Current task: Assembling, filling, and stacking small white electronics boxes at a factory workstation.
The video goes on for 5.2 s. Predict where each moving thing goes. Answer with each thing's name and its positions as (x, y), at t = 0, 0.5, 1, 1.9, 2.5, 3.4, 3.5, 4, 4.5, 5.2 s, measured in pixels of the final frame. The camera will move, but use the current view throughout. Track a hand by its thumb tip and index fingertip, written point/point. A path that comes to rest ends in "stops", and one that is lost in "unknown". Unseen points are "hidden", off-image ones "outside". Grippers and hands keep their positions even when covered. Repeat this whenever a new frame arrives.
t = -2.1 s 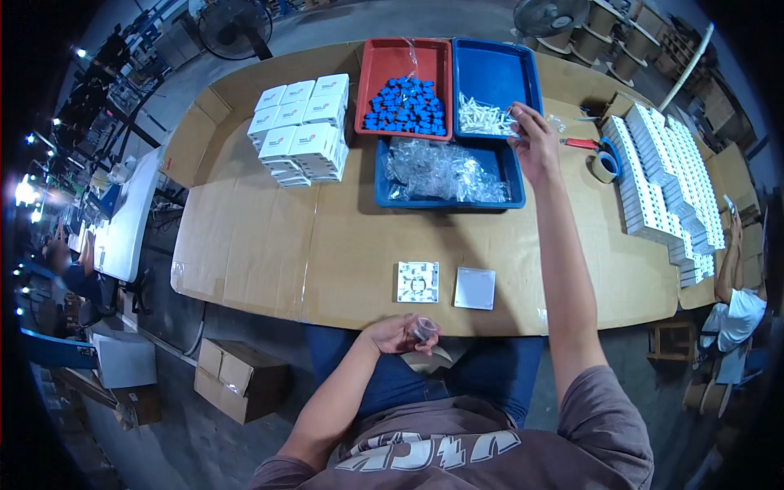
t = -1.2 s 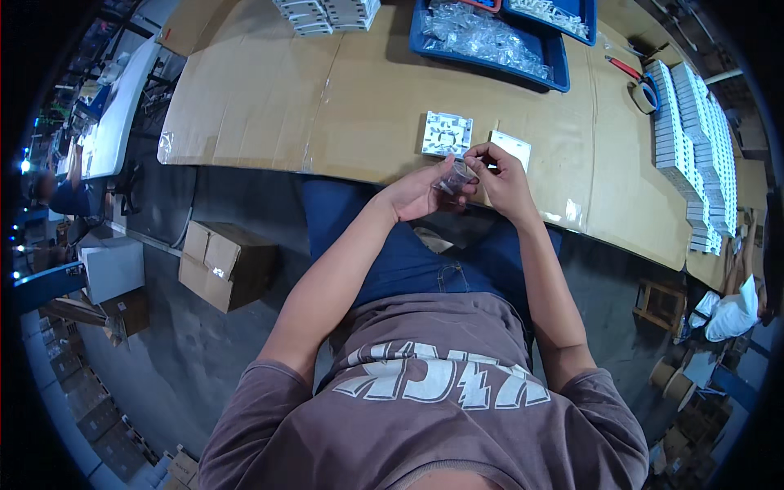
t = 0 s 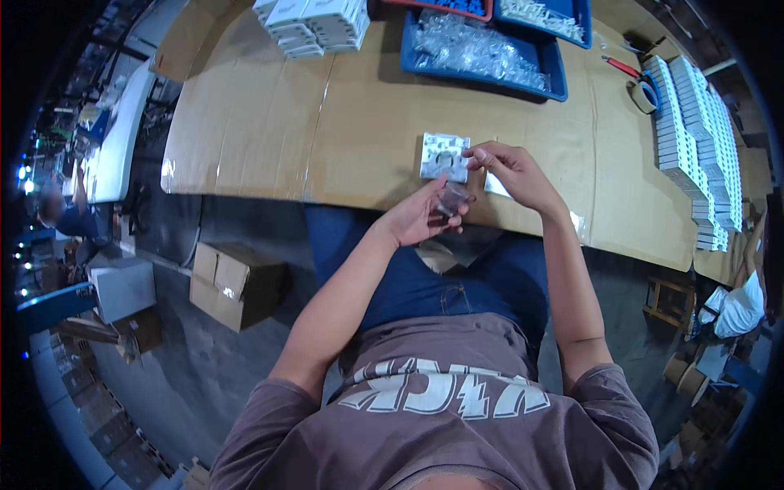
small clear plastic bag: (451, 198) (447, 215) (452, 221) (453, 218) (443, 210) (450, 207) (448, 207) (463, 195) (458, 197) (452, 201)
small white plastic piece: hidden hidden hidden hidden (535, 57) (454, 200) hidden hidden hidden hidden
left hand: (441, 175)/(468, 198) (438, 190)/(461, 218) (443, 200)/(465, 230) (443, 197)/(464, 225) (440, 190)/(460, 217) (449, 186)/(468, 198) (448, 184)/(468, 196) (453, 196)/(474, 198) (443, 175)/(474, 191) (451, 183)/(467, 196)
right hand: (480, 152)/(470, 154) (528, 1)/outside outside outside (546, 61)/(540, 54) (462, 204)/(457, 202) (458, 205)/(451, 206) (468, 191)/(460, 189) (468, 191)/(458, 195) (453, 196)/(447, 198)

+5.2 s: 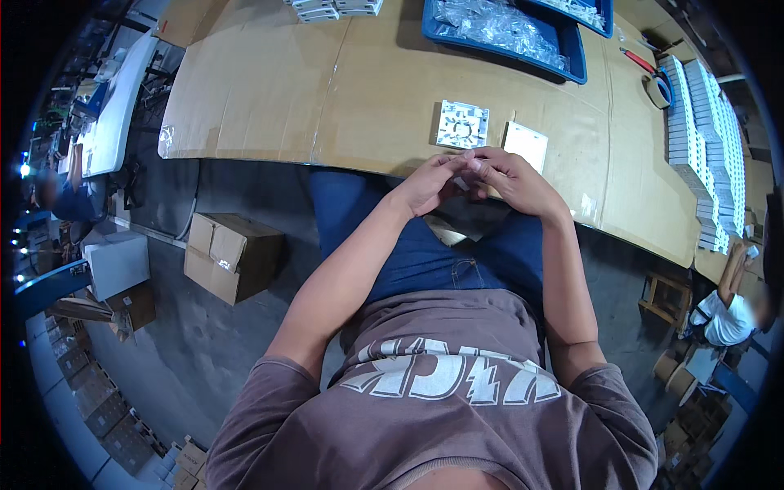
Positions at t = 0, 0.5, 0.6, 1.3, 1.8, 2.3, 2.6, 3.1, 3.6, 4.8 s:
small clear plastic bag: (469, 171) (463, 169) (460, 168) (461, 182) (462, 179) (495, 139) (506, 149) (496, 156) (505, 158) (493, 163)
small white plastic piece: hidden hidden hidden outside (636, 13) (543, 107) (519, 131) hidden hidden hidden
left hand: (469, 153)/(484, 168) (456, 148)/(478, 165) (454, 147)/(479, 165) (455, 161)/(477, 189) (454, 163)/(477, 175) (473, 111)/(511, 128) (480, 123)/(513, 137) (480, 127)/(506, 138) (499, 154)/(512, 159) (483, 151)/(479, 144)
right hand: (473, 165)/(464, 167) (504, 123)/(503, 123) (529, 84)/(526, 83) outside (655, 21)/(654, 18) (566, 108)/(565, 101) (533, 128)/(531, 120) (513, 146)/(506, 136) (519, 156)/(517, 146) (513, 157)/(507, 150)

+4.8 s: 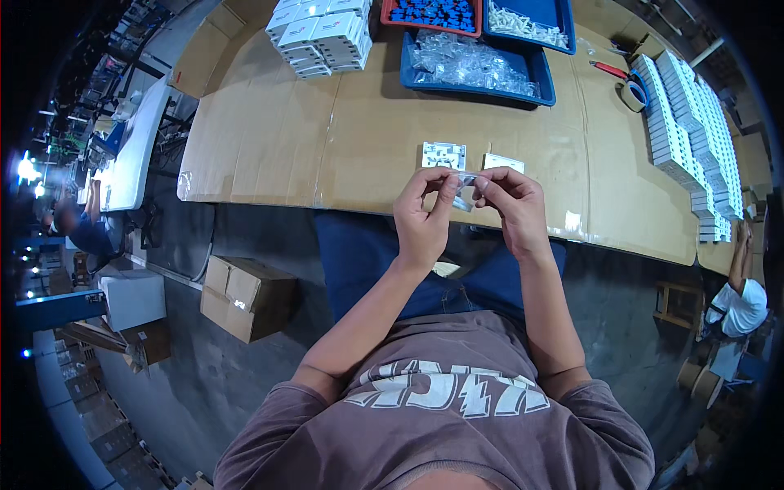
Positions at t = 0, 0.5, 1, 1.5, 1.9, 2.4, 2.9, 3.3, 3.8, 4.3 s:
left hand: (453, 181)/(450, 176) (460, 183)/(459, 179) (461, 186)/(460, 180) (462, 185)/(464, 178) (432, 170)/(447, 170) (452, 187)/(455, 179) (448, 188)/(449, 170) (459, 198)/(460, 168) (459, 200)/(454, 171) (456, 194)/(453, 166)
right hand: (481, 183)/(476, 178) (481, 183)/(478, 179) (477, 185)/(475, 182) (478, 184)/(478, 181) (478, 201)/(474, 195) (478, 196)/(484, 184) (480, 191)/(484, 177) stops

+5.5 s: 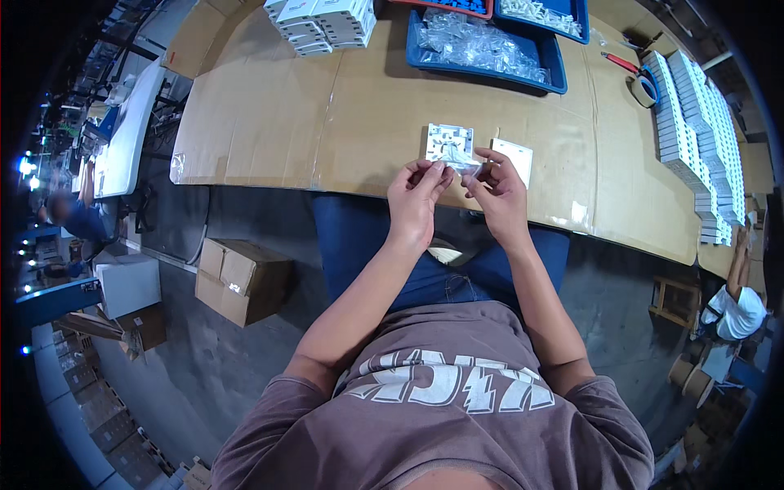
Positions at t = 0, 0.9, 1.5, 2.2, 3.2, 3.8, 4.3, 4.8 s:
small clear plastic bag: (457, 162) (457, 167) (466, 174) (459, 180) (451, 158) (455, 157) (466, 150) (466, 150)
white square box base: (450, 145) (450, 145) (450, 145) (450, 145) (450, 148) (454, 151) (461, 150) (466, 144)
left hand: (438, 166)/(434, 164) (441, 177)/(446, 159) (454, 187)/(457, 166) (450, 189)/(454, 173) (441, 166)/(438, 152) (441, 178)/(440, 158) (449, 177)/(441, 134) (451, 174)/(436, 125)
right hand: (466, 180)/(474, 152) (471, 180)/(468, 157) (471, 185)/(469, 157) (473, 183)/(471, 169) (464, 156)/(465, 150) (473, 162)/(470, 160) (499, 157)/(498, 151) (517, 110)/(517, 108)

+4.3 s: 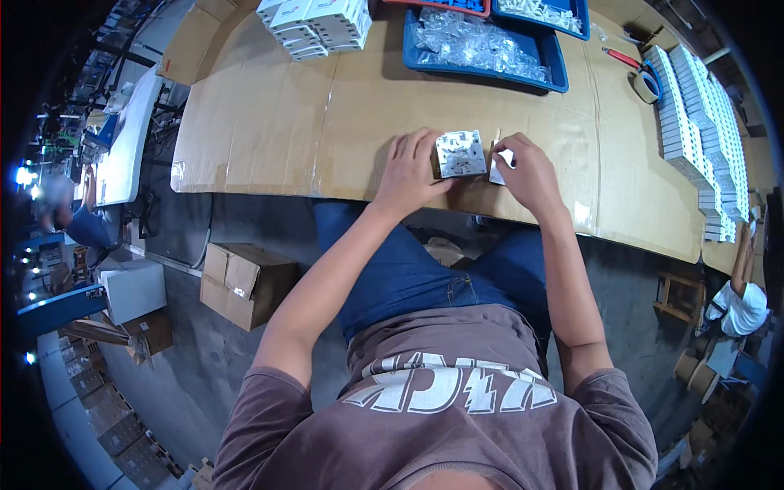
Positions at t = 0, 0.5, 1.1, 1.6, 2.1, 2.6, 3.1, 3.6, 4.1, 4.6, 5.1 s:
small blue connector: hidden hidden hidden outside (544, 6) (497, 124) (487, 121) (451, 128) stops
left hand: (449, 180)/(440, 137) (452, 177)/(435, 127) stops
right hand: (500, 159)/(499, 153) (517, 110)/(517, 109) outside outside (548, 15)/(551, 6) (507, 123)/(499, 113) (480, 127)/(481, 113) (457, 138)/(449, 122) (457, 138)/(450, 126) (458, 149)/(449, 129) (515, 160)/(522, 139)

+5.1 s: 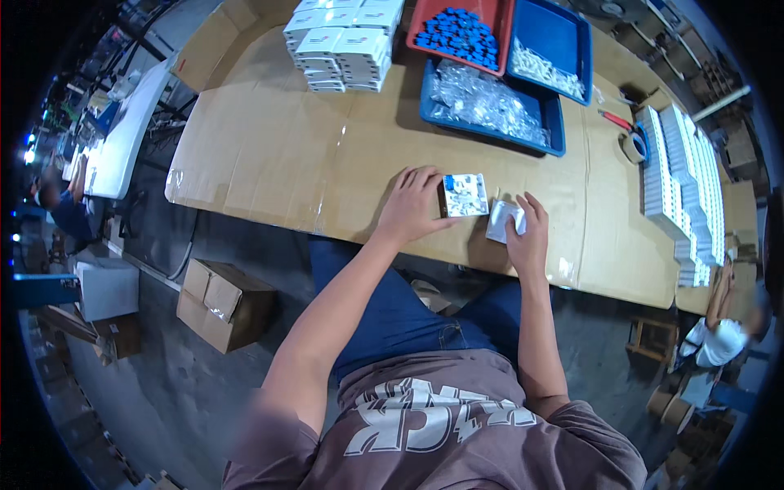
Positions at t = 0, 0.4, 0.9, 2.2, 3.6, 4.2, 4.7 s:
white square box base: (464, 195) (460, 191) (448, 208) (470, 247) (464, 256) stops
white square lid: (505, 222) (505, 222) (545, 234) (533, 239) (470, 255) (471, 257) (464, 254)
small blue connector: (450, 183) (443, 179) (458, 188) (486, 266) hidden hidden hidden
left hand: (455, 220)/(442, 177) (451, 214)/(437, 169) (416, 189)/(438, 172) (450, 216)/(490, 229) (448, 228)/(479, 234) stops
right hand: (509, 217)/(517, 198) (502, 232)/(526, 228) (544, 225)/(554, 214) (559, 222)/(527, 198) (476, 252)/(464, 232) (478, 253)/(467, 234) (470, 254)/(462, 233)

